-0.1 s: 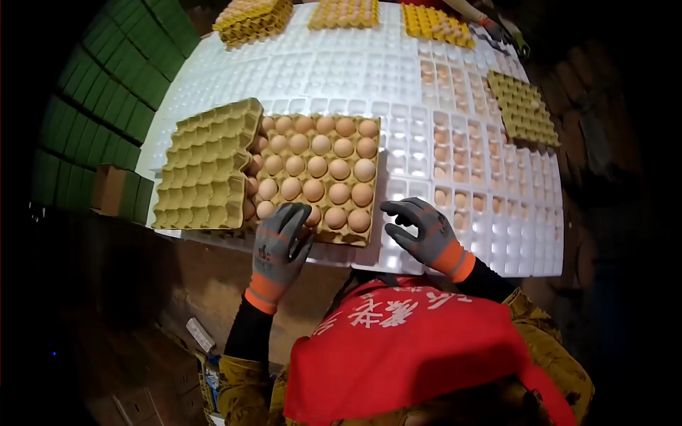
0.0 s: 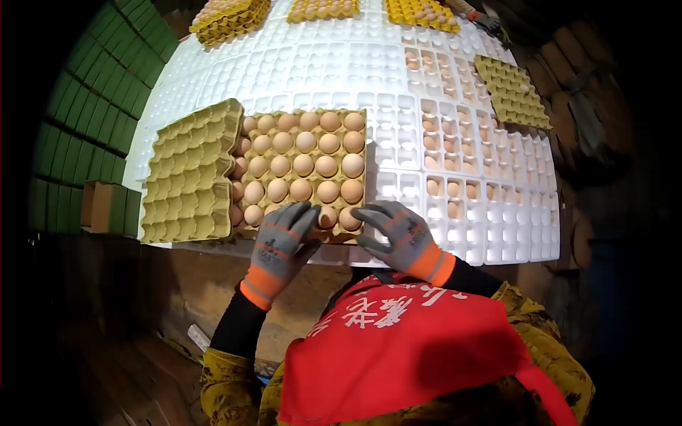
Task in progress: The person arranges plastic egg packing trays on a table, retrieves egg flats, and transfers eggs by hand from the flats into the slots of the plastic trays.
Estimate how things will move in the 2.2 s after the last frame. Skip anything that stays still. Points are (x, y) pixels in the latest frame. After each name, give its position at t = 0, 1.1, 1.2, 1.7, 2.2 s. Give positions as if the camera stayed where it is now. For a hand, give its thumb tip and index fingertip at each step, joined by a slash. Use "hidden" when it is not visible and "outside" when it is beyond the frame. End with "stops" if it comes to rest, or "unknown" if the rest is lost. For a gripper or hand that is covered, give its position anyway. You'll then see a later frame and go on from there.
pale egg: (353, 165) (385, 128) (415, 143) (512, 203) (559, 216)
brown egg: (327, 192) (291, 157) hidden hidden hidden
brown egg: (353, 142) (353, 142) (356, 139) (492, 197) hidden
brown egg: (326, 166) (326, 166) (328, 165) (337, 142) (524, 214)
left hand: (315, 242)/(318, 210) (300, 163)/(298, 138) (319, 172)/(321, 144) (338, 159)/(333, 139) (529, 218)/(529, 206)
right hand: (362, 240)/(357, 211) (378, 137)/(371, 122) (357, 150)/(362, 120) (495, 203)/(496, 193) (548, 216)/(554, 204)

